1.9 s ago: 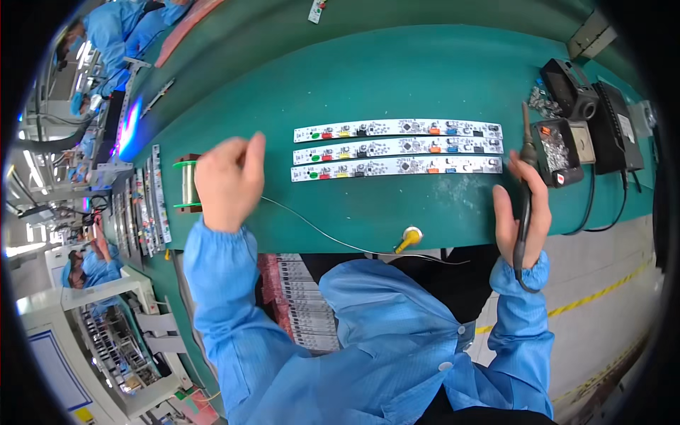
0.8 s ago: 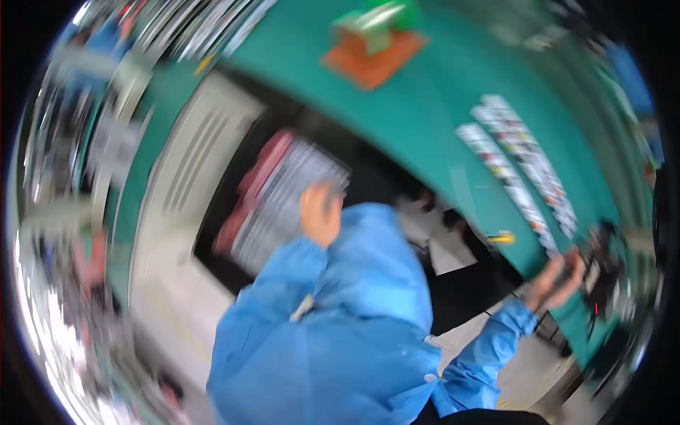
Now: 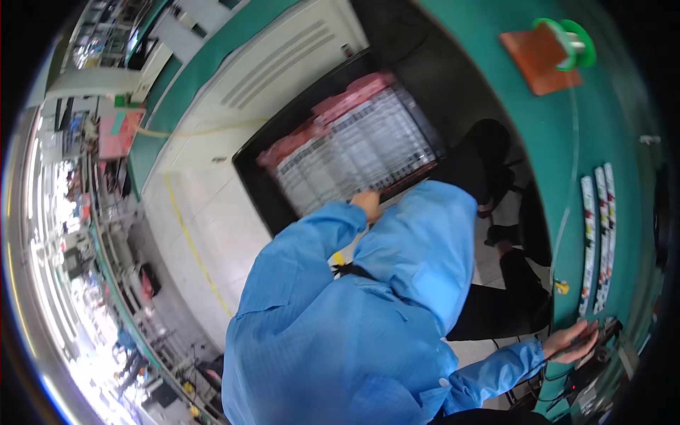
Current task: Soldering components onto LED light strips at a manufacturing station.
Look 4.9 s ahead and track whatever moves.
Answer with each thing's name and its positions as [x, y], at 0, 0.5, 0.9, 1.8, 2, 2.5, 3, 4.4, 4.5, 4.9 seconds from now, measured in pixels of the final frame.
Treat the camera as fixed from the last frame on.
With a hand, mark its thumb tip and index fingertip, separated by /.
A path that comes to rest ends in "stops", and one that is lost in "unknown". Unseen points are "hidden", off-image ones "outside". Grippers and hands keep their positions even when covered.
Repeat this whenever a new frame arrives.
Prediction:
soldering iron: [582, 339] [573, 329] [576, 328] [574, 340] [578, 334] [573, 345] [580, 349] [567, 321] [567, 321] [566, 330]
solder wire: [571, 202] [571, 202] [572, 213] [575, 235] [596, 253] [591, 244] [602, 241] [586, 212] stops
left hand: [376, 209]/[376, 201] [502, 214]/[525, 208] [538, 275]/[554, 275] [525, 291]/[535, 299] [541, 299]/[550, 307] [538, 288]/[551, 292] [552, 304]/[560, 307] [570, 273]/[571, 273] stops
right hand: [586, 322]/[596, 327] [571, 318]/[584, 324] [570, 317]/[585, 326] [562, 329]/[578, 335] [551, 362]/[571, 339] [553, 346]/[571, 353] [561, 345]/[581, 356] [562, 323]/[570, 317] [561, 322]/[571, 316] [562, 334]/[568, 329]

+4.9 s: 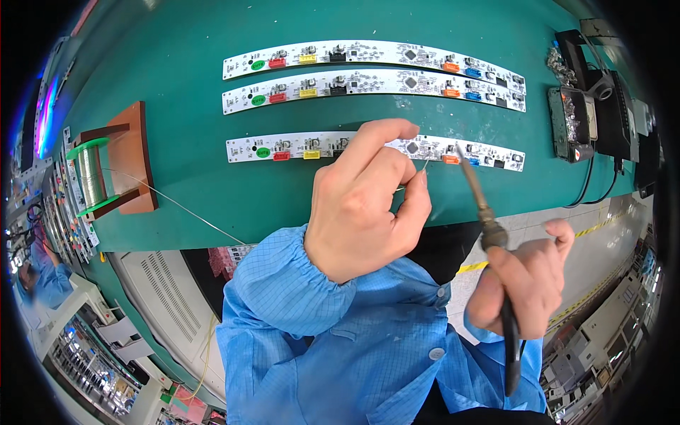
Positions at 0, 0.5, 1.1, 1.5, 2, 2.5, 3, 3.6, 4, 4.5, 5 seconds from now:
soldering iron: [496, 250] [572, 203] [571, 186] [563, 169] [557, 167] [558, 167] [594, 213] [573, 198] [558, 219] [550, 210] [602, 235]
solder wire: [232, 237] [234, 236] [318, 221] [320, 220] [316, 221] [311, 221] [312, 240] [266, 246] [253, 239] [263, 239] [271, 248]
left hand: [413, 173]/[406, 185] [413, 177]/[404, 186] [469, 182]/[475, 181] [466, 179]/[468, 179] [463, 177]/[468, 179] [464, 179]/[468, 182] [470, 199]/[473, 199] [424, 187]/[442, 177] [437, 185]/[443, 181] [445, 196]/[442, 204] [431, 216]/[431, 224]
right hand: [497, 259]/[498, 248] [558, 217]/[573, 192] [591, 207]/[581, 179] [579, 175]/[563, 156] [576, 170]/[560, 152] [576, 170]/[560, 153] [590, 246]/[595, 212] [564, 209]/[578, 188] [544, 238]/[562, 215] [541, 230]/[555, 198] [591, 257]/[605, 233]

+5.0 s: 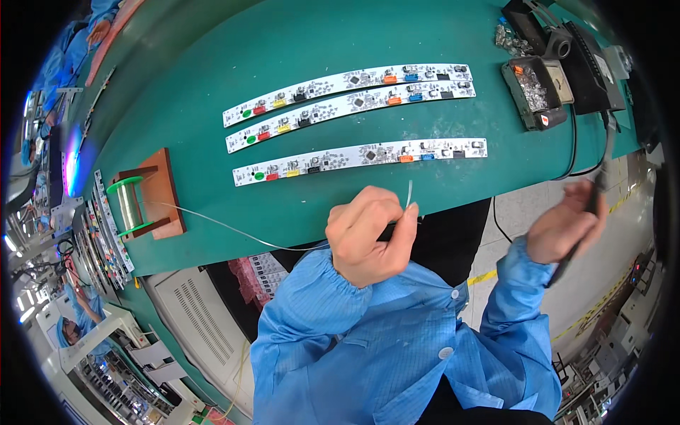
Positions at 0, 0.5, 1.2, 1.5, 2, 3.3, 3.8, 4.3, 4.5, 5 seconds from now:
soldering iron: [596, 194] [603, 202] [610, 229] [638, 260] [460, 231] [461, 180] [468, 168] [527, 146] [543, 144] [527, 121]
solder wire: [271, 245] [263, 243] [241, 247] [240, 236] [273, 281] [259, 263] [278, 255] [226, 273] [198, 261] [183, 240]
left hand: [404, 208]/[400, 213] [384, 204]/[396, 198] [367, 165]/[371, 157] [361, 153]/[366, 147] [401, 243]/[407, 246] [378, 236]/[383, 230] [414, 232]/[416, 231] [322, 216]/[322, 205] [264, 211]/[259, 206] [241, 199]/[238, 207]
right hand: [590, 220]/[600, 191] [596, 214]/[607, 193] [611, 231]/[616, 212] [644, 260]/[647, 245] [439, 252]/[459, 234] [444, 225]/[460, 186] [447, 205]/[469, 176] [493, 172]/[528, 146] [514, 168]/[542, 142] [501, 147]/[526, 115]

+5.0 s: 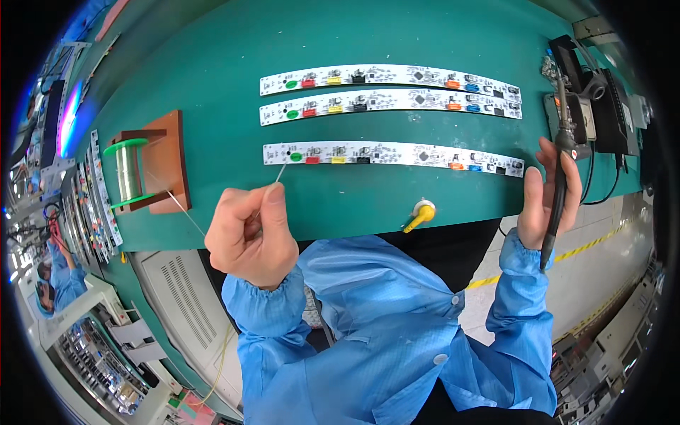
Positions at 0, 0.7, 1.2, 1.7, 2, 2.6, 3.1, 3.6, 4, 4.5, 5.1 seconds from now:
soldering iron: [563, 154] [563, 144] [478, 161] [440, 155] [439, 154] [584, 207] [574, 200] [548, 174] [557, 138] [549, 127] [547, 121]
solder wire: [197, 226] [200, 234] [215, 234] [218, 237] [219, 237] [224, 239] [241, 252] [267, 240] [176, 207] [201, 238] [207, 237]
white LED circuit strip: [401, 99] [401, 99] [401, 99] [401, 99] [401, 99] [401, 99] [401, 99] [401, 99] [401, 99] [404, 107] [408, 123]
white LED circuit strip: [399, 74] [399, 74] [399, 74] [399, 74] [399, 74] [399, 74] [399, 74] [399, 74] [399, 74] [399, 74] [402, 99]
left hand: [273, 184]/[268, 193] [263, 159]/[263, 175] [349, 187]/[340, 180] [352, 170]/[337, 185] [353, 170]/[342, 182] [339, 176]/[333, 177] [318, 176]/[323, 163] [397, 219]/[399, 221] [236, 155]/[239, 159] [264, 145]/[265, 151] [269, 139]/[270, 144]
right hand: [535, 172]/[563, 148] [539, 169]/[562, 141] [508, 185]/[497, 143] [456, 169]/[449, 145] [456, 166]/[449, 145] [579, 224]/[587, 203] [569, 219]/[575, 198] [523, 194]/[548, 176] [542, 147]/[551, 120] [524, 139]/[539, 112] [527, 133]/[541, 100]

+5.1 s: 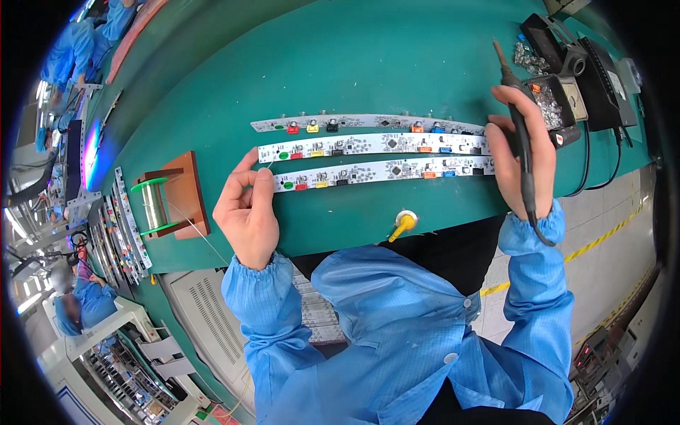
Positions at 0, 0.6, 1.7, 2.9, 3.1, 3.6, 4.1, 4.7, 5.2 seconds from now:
soldering iron: [517, 112] [517, 91] [543, 140] [537, 151] [537, 150] [591, 192] [584, 181] [572, 130] [539, 112]
solder wire: [220, 256] [218, 253] [321, 216] [323, 220] [324, 217] [324, 215] [329, 213] [349, 203] [316, 207]
white LED circuit strip: [377, 142] [391, 139] stops
left hand: [263, 173]/[266, 176] [258, 178]/[259, 180] [452, 188]/[449, 189] [454, 177]/[451, 179] [453, 178]/[451, 180] [453, 182]/[452, 183] [468, 184]/[468, 184] [474, 200]/[483, 196] [444, 153]/[440, 152]
right hand: [500, 128]/[507, 91] [498, 104]/[491, 56] [569, 143]/[546, 129] [549, 144]/[531, 138] [549, 144]/[532, 137] [594, 243]/[595, 205] [576, 203]/[587, 178] [551, 160]/[571, 118] [550, 106]/[531, 96]

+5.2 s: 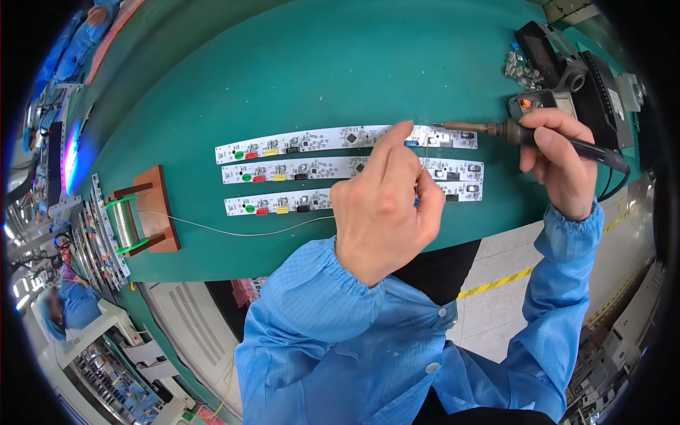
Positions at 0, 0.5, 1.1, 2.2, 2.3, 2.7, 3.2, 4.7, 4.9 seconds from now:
soldering iron: [528, 134] [518, 132] [518, 130] [560, 210] [555, 210] [559, 204] [529, 166] [532, 184] [533, 185]
solder wire: [278, 232] [278, 233] [277, 231] [294, 219] [294, 222] [292, 240] [287, 242] stops
left hand: [417, 176]/[411, 176] [418, 174]/[413, 176] [419, 171]/[413, 171] [428, 174]/[420, 177] [431, 190]/[421, 195] [409, 262]/[405, 252] [227, 229]/[215, 216] unknown
right hand: [542, 128]/[522, 115] [529, 127]/[508, 115] [531, 125]/[508, 112] [561, 237]/[565, 204] [554, 240]/[561, 204] [557, 227]/[565, 198] [508, 187]/[530, 157] [513, 198]/[535, 175] [514, 196]/[538, 169]

